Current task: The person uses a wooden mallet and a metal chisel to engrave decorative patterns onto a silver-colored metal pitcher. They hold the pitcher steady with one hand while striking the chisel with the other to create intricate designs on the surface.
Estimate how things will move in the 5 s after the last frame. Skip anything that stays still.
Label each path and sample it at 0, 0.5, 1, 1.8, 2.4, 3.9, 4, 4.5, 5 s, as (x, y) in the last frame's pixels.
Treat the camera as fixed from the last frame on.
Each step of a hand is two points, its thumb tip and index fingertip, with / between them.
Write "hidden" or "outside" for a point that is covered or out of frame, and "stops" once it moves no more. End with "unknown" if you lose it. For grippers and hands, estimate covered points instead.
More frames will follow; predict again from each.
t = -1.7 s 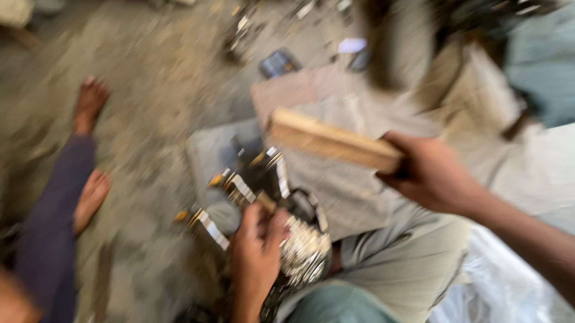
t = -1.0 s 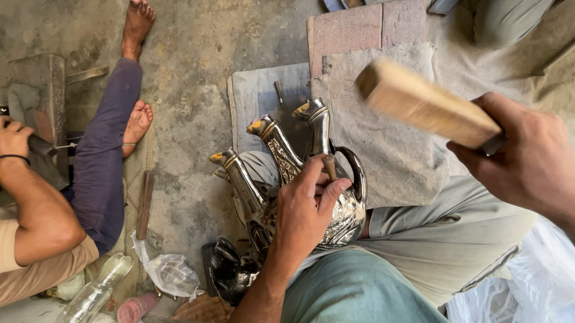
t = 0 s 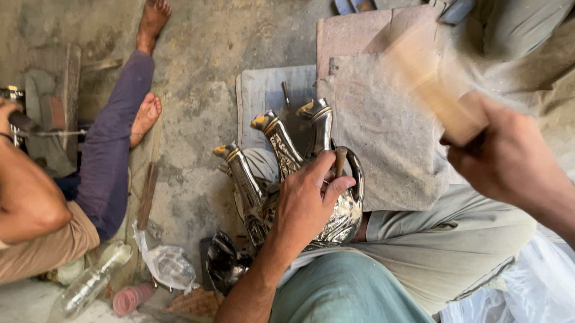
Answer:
wooden mallet stick: (445, 100) (431, 140) (443, 150) (458, 148) (506, 126) (462, 191) (449, 199) (452, 203) (440, 218)
small engraving chisel: (340, 165) (339, 167) (346, 174) (345, 187) (352, 190) (346, 206) hidden hidden hidden
left hand: (355, 180)/(337, 169) (354, 182)/(338, 164) (360, 188)/(342, 174) (359, 197)/(347, 183) (361, 204)/(355, 189) (355, 214)/(346, 201) (352, 214)/(348, 194) (351, 217)/(346, 201) (337, 223)/(332, 214)
right hand: (450, 144)/(452, 118) (472, 157)/(462, 146) (479, 160)/(471, 149) (469, 176)/(468, 154) (458, 186)/(460, 175) (477, 207)/(477, 182) (480, 213)/(475, 191) (487, 206)/(486, 191) (469, 219)/(465, 197)

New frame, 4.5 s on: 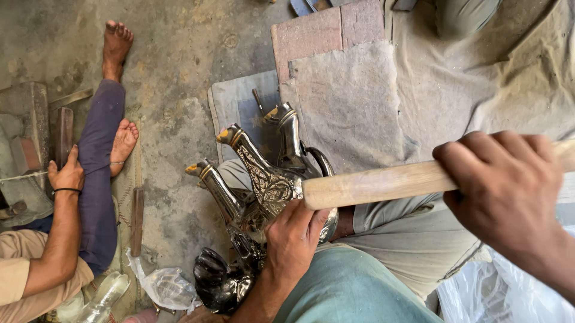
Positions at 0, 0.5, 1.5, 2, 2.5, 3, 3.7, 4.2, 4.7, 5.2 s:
wooden mallet stick: (422, 178) (413, 194) (504, 165) (517, 197) (342, 123) (318, 146) (314, 151) (301, 141) (312, 154) (292, 152)
small engraving chisel: hidden hidden (214, 254) (242, 206) (265, 188) (270, 193) (275, 199) (269, 197) (274, 204) (271, 204)
engraved silver animal-shaped pitcher: (277, 203) (277, 205) (275, 217) (276, 220) (276, 225) (277, 227) (278, 224) (281, 224) (285, 227) (283, 229)
left hand: (329, 208)/(322, 193) (318, 217)/(313, 209) (227, 245)/(221, 244) (254, 206)/(244, 196) (275, 192)/(267, 184) (279, 196)/(272, 194) (282, 199)/(277, 195) (283, 202)/(277, 203) (286, 205)/(279, 207) (284, 210)/(280, 208)
right hand: (456, 175)/(451, 160) (440, 191)/(432, 168) (468, 211)/(490, 194) (480, 208)/(497, 195) (388, 139)/(370, 104) (368, 143)/(338, 112) (361, 144)/(342, 117) (355, 137)/(344, 117) (358, 138)/(336, 118) (350, 138)/(328, 116)

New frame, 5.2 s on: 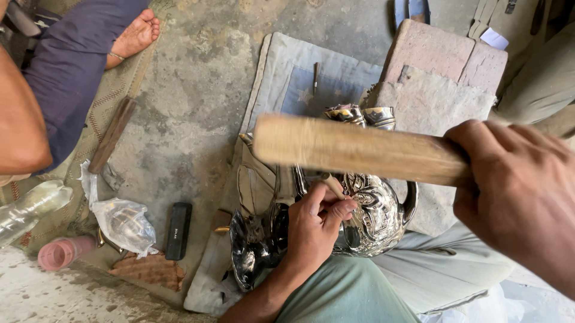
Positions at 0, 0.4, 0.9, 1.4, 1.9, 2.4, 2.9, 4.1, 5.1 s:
wooden mallet stick: (391, 153) (393, 156) (397, 172) (403, 179) (398, 179) (372, 191) (345, 211) (520, 183) (513, 212)
small engraving chisel: (338, 190) (337, 192) (334, 202) (334, 203) (330, 207) hidden hidden (303, 212) (330, 198)
engraved silver animal-shaped pitcher: (346, 220) (347, 220) (349, 219) (348, 220) (347, 220) (346, 224) (350, 189) (339, 207) (339, 204)
left hand: (352, 202)/(345, 198) (353, 203)/(345, 202) (350, 208)/(343, 207) (348, 209)/(343, 206) (347, 212)/(340, 208) (346, 216)/(339, 214) (346, 226)/(342, 220) (318, 225)/(303, 210) (342, 205)/(333, 188)
right hand: (468, 173)/(461, 144) (471, 176)/(463, 145) (479, 190)/(457, 163) (466, 174)/(449, 153) (456, 171)/(444, 152) (433, 183)/(429, 162) (422, 201)/(431, 180) (492, 236)/(516, 233) (456, 239)/(481, 222)

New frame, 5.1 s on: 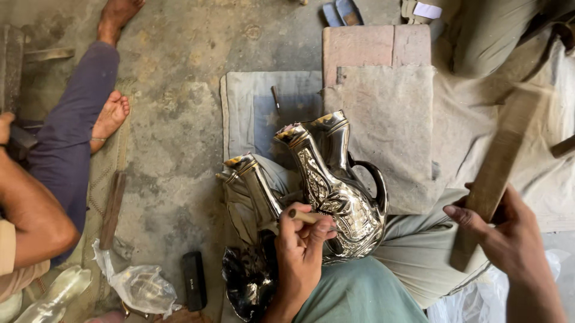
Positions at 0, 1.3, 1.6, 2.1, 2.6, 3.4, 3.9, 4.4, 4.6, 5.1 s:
wooden mallet stick: (499, 175) (419, 181) (413, 185) (410, 193) (396, 202) (391, 219) (395, 232) (488, 233) (517, 214) (459, 242)
small engraving chisel: (311, 218) (330, 220) hidden hidden hidden hidden hidden (292, 273) (294, 243) (297, 194)
engraved silver animal-shaped pitcher: (323, 220) (322, 227) (319, 228) (322, 227) (321, 229) (325, 202) (323, 214) (325, 208) stops
left hand: (323, 222)/(312, 207) (341, 224)/(335, 217) (342, 226)/(335, 221) (339, 230)/(335, 224) (333, 234)/(331, 225) (335, 242)/(331, 232) (340, 246)/(330, 237) (312, 259)/(299, 252) (312, 214)/(304, 207) (323, 194)/(320, 186)
right hand: (454, 217)/(473, 193) (474, 182)/(442, 154) (469, 185)/(437, 152) (469, 198)/(443, 164) (449, 201)/(421, 169) (442, 211)/(425, 181) (454, 220)/(431, 183) (494, 217)/(528, 205) (486, 244)/(505, 248) (439, 260)/(454, 257)

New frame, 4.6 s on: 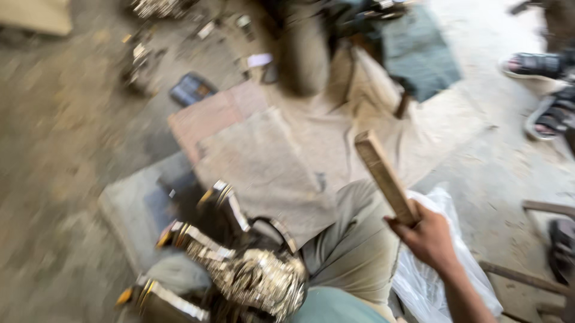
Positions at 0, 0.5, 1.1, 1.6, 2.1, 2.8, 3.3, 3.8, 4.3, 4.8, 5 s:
wooden mallet stick: (391, 184) (372, 227) (400, 205) (367, 203) (352, 228) (360, 224) (358, 227) (346, 242) (373, 234) (370, 275) (368, 275)
small engraving chisel: outside (227, 270) (312, 227) (309, 232) (310, 233) (315, 238) (318, 241) (325, 246) (326, 249) (330, 253) (330, 255)
engraved silver animal-shaped pitcher: (243, 283) (243, 283) (254, 282) (253, 290) (253, 290) (254, 294) (257, 296) (257, 296) stops
left hand: (247, 284)/(236, 282) (251, 254)/(246, 248) (319, 244)/(308, 223) (313, 245)/(305, 228) (315, 250)/(307, 227) (317, 254)/(309, 242) (319, 257)/(312, 242) (325, 266)/(321, 247) (325, 267)/(319, 251) (324, 266)/(320, 256) (322, 271)/(322, 256)
right hand: (387, 220)/(400, 214) (367, 253)/(378, 240) (370, 244)/(379, 241) (362, 246)/(368, 228) (363, 259)/(363, 240) (350, 267)/(351, 260) (348, 272)/(350, 267) (348, 269)/(349, 255) (353, 276)/(354, 266) (384, 304)/(383, 290) (384, 306)/(382, 289)

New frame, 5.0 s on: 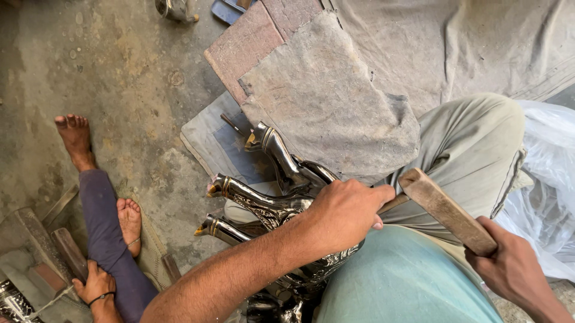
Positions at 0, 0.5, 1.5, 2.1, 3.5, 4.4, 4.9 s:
wooden mallet stick: (451, 215) (485, 206) (481, 223) (490, 233) (464, 195) (439, 205) (440, 216)
small engraving chisel: (392, 204) (393, 207) (395, 218) (396, 227) (373, 219) (382, 229) (383, 236)
engraved silver animal-shaped pitcher: (307, 244) (305, 246) (306, 247) (305, 250) (302, 254) stops
left hand: (380, 221)/(381, 205) (382, 221)/(381, 209) (376, 227)/(383, 217) (383, 238)/(386, 222) (370, 241)/(365, 217) (367, 243)/(381, 224) (369, 247)/(369, 237)
right hand: (468, 251)/(469, 232) (463, 250)/(471, 243) (464, 256)/(475, 248) (467, 257)/(480, 254) (455, 227)/(460, 211) (442, 235)/(441, 216) (433, 227)/(441, 215)

